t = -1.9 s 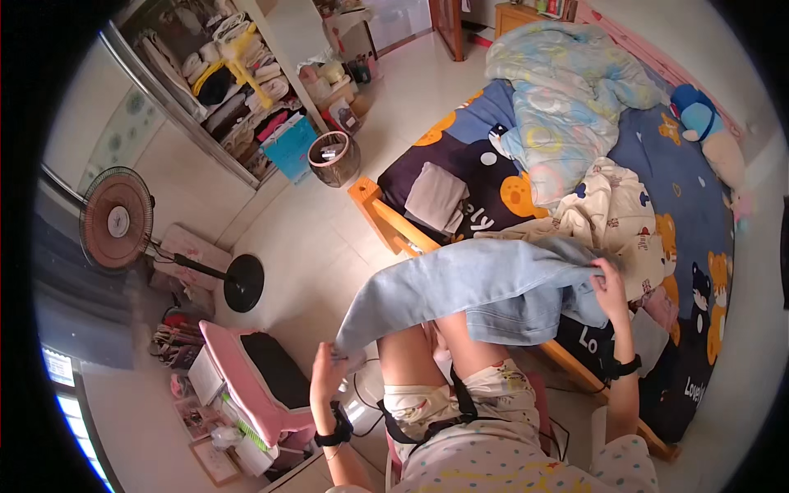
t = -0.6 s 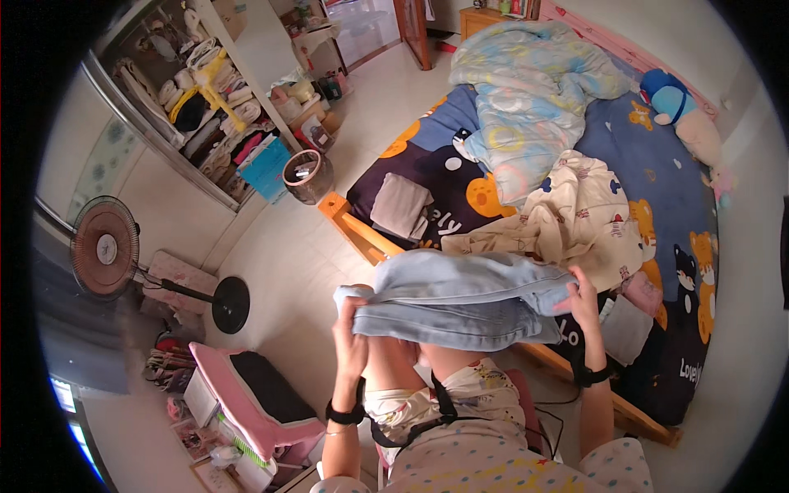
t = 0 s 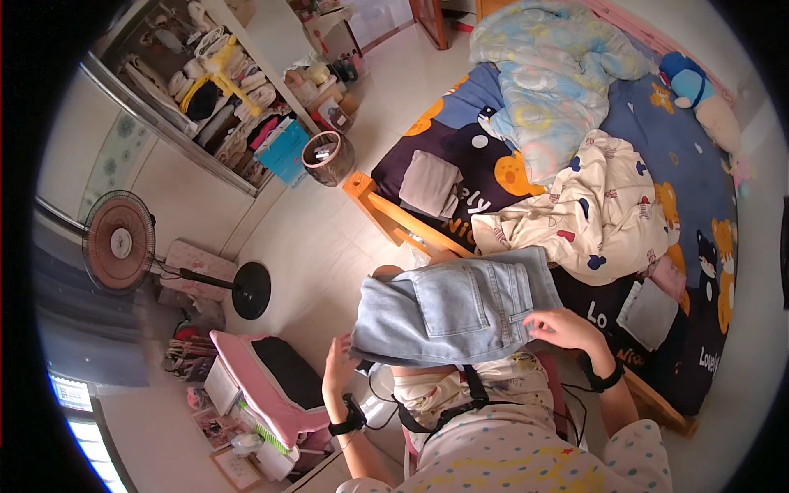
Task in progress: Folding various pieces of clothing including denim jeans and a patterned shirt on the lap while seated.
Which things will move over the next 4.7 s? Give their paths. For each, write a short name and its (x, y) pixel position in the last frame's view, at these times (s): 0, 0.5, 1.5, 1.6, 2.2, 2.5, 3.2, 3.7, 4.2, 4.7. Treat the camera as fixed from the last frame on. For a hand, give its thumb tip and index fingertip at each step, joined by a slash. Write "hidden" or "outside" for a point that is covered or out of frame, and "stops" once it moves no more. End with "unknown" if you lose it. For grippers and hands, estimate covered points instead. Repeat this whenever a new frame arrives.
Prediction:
left hand: (358, 361)/(349, 334) (378, 354)/(369, 321) (405, 376)/(376, 328) (409, 373)/(376, 322) (444, 359)/(416, 310) (402, 330)/(381, 301) (469, 357)/(444, 304) (450, 339)/(443, 305) (452, 323)/(449, 291) (456, 299)/(450, 279)
right hand: (531, 336)/(528, 326) (522, 306)/(530, 290) (511, 299)/(511, 287) (510, 295)/(506, 288) (515, 295)/(513, 282) (543, 301)/(543, 293) (494, 360)/(490, 325) (484, 353)/(482, 339) (499, 332)/(506, 299) (479, 358)/(495, 328)

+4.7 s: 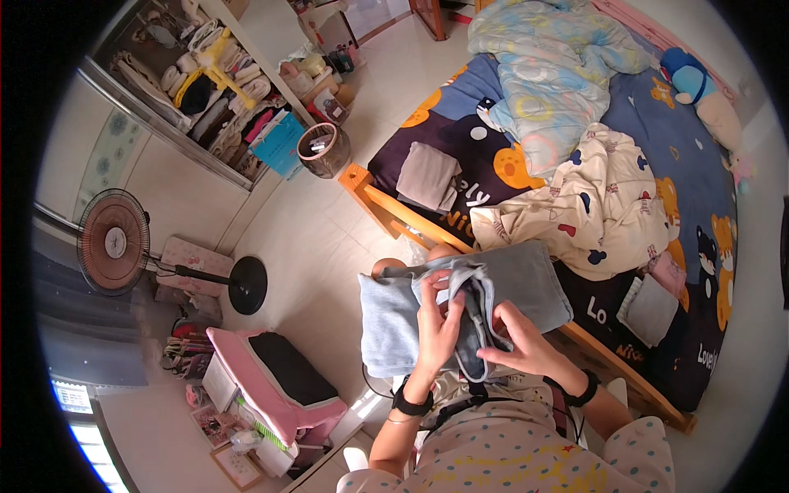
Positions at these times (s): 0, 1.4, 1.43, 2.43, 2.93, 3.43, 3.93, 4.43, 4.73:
light blue denim jeans: (466, 302) (452, 287) (459, 288) (504, 298) (446, 298) (504, 297) (504, 292) (489, 296) (484, 299)
left hand: (457, 295)/(450, 274) (398, 325)/(375, 304) (397, 324)/(375, 305) (319, 329)/(302, 315) (279, 339)/(267, 328) (436, 379)/(425, 352) (434, 376)/(428, 350) (429, 374)/(427, 351) (420, 371)/(424, 355)
right hand: (480, 355)/(496, 324) (509, 306)/(489, 283) (520, 310)/(499, 282) (685, 282)/(680, 254) (639, 269)/(635, 241) (634, 267)/(634, 254) (642, 265)/(644, 248) (601, 269)/(605, 254) (597, 265)/(606, 248)

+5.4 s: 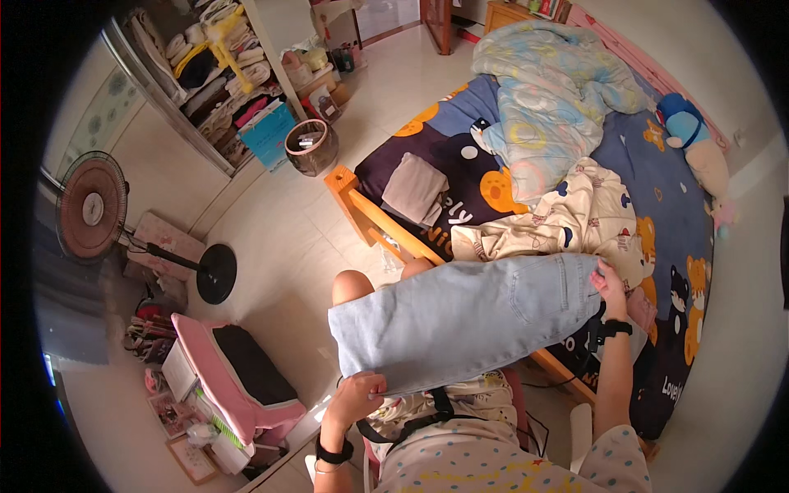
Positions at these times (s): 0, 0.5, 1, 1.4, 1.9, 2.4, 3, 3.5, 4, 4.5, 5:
light blue denim jeans: (465, 320) (460, 328) (457, 325) (460, 326) (456, 331) (454, 333) (458, 334) (483, 297) (475, 294) (464, 299) (464, 299)
left hand: (381, 397)/(381, 392) (375, 368)/(366, 346) (381, 314)/(377, 293) (387, 314)/(386, 300) (385, 320)/(382, 308) (377, 322)/(372, 307) (370, 325)/(369, 309) (390, 295)/(391, 279) (366, 314)/(358, 288) (350, 317)/(347, 295) (346, 320)/(346, 308)
right hand: (596, 260)/(596, 261) (577, 254)/(577, 249) (532, 264)/(527, 253) (545, 270)/(542, 260) (561, 297)/(560, 279) (569, 317)/(575, 294) (569, 304)/(579, 293) (596, 237)/(602, 225) (540, 267)/(546, 242) (459, 310)/(454, 288) (412, 324)/(402, 303)

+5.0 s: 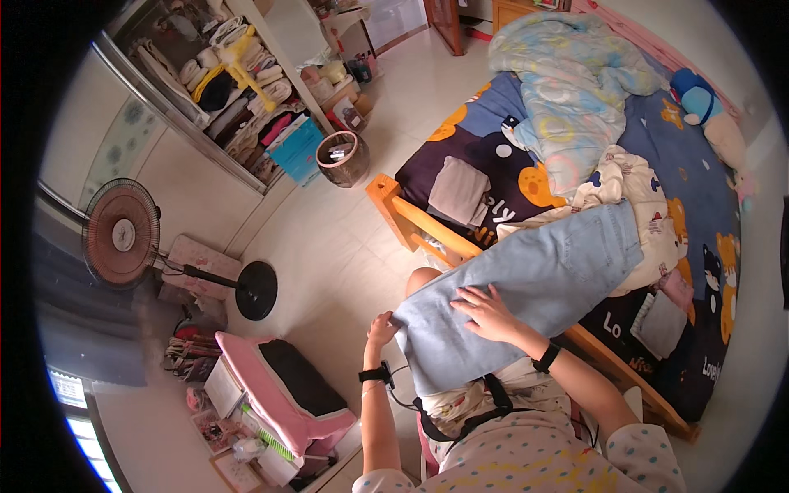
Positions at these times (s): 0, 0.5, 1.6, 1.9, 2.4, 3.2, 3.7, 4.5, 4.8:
light blue denim jeans: (512, 296) (501, 296) (510, 294) (512, 293) (486, 312) (475, 312) (472, 314) (465, 321) (465, 324)
left hand: (396, 326)/(394, 315) (366, 334)/(364, 321) (402, 300)/(400, 300) (401, 300)/(398, 304) (324, 345)/(323, 346) (310, 383)/(304, 374) (311, 387)/(310, 378) (318, 382)/(309, 373) (320, 381)/(312, 376)
right hand: (466, 325)/(454, 305) (433, 328)/(419, 295) (504, 331)/(504, 312) (506, 330)/(505, 310) (475, 322)/(463, 297) (450, 333)/(436, 310) (451, 284)/(444, 269) (429, 296)/(425, 285) (436, 305)/(431, 294)

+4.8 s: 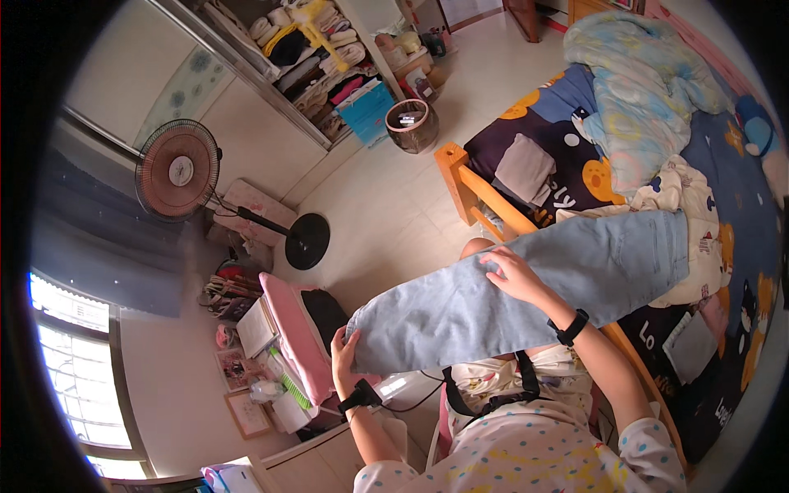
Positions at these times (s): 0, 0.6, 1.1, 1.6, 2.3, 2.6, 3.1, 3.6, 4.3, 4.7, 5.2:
light blue denim jeans: (512, 299) (512, 298) (515, 297) (561, 276) (561, 276) (559, 274) (563, 276) stops
left hand: (358, 331)/(351, 325) (348, 331)/(343, 327) (360, 334)/(360, 330) (505, 335)/(494, 300) (502, 363)/(497, 339) (496, 354)/(486, 334) (502, 349)/(492, 333) (464, 286)/(461, 268) (476, 267)/(476, 251) (475, 279)/(478, 268) (473, 272)/(474, 260)
right hand: (488, 274)/(485, 262) (517, 284)/(512, 272) (518, 300)/(514, 288) (507, 306)/(505, 289) (492, 302)/(505, 279) (476, 293)/(476, 271) (493, 310)/(501, 291) (484, 340)/(504, 310) (487, 338)/(502, 328) (481, 315)/(495, 301) (483, 305)/(493, 298)

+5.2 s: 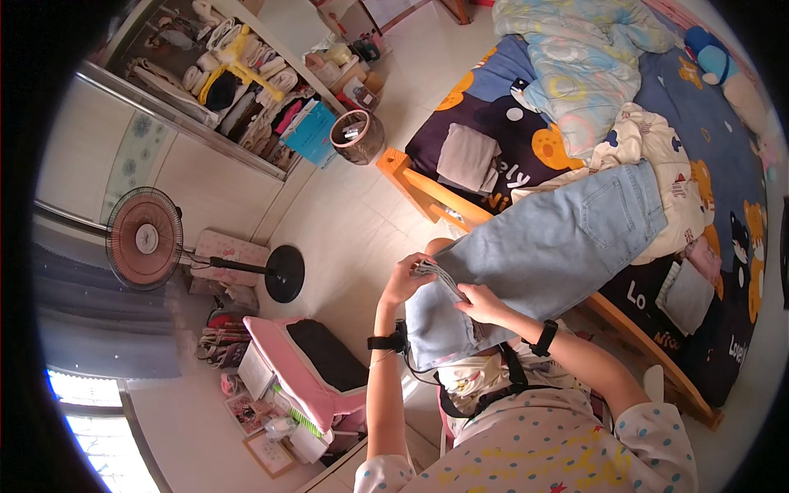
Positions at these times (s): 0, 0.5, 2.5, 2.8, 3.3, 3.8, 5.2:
light blue denim jeans: (533, 259) (536, 258) (531, 256) (525, 260) (522, 264) stops
left hand: (435, 276)/(434, 264) (436, 267)/(414, 262) (478, 345)/(464, 333) (488, 344)/(474, 331) (417, 333)/(414, 334) (426, 323)/(429, 332) (397, 308)/(402, 321)
right hand: (454, 306)/(463, 296) (459, 330)/(467, 298) (434, 276)/(445, 253) (442, 257)/(449, 248) (445, 261)/(445, 237) (444, 272)/(441, 252) (426, 367)/(418, 363)

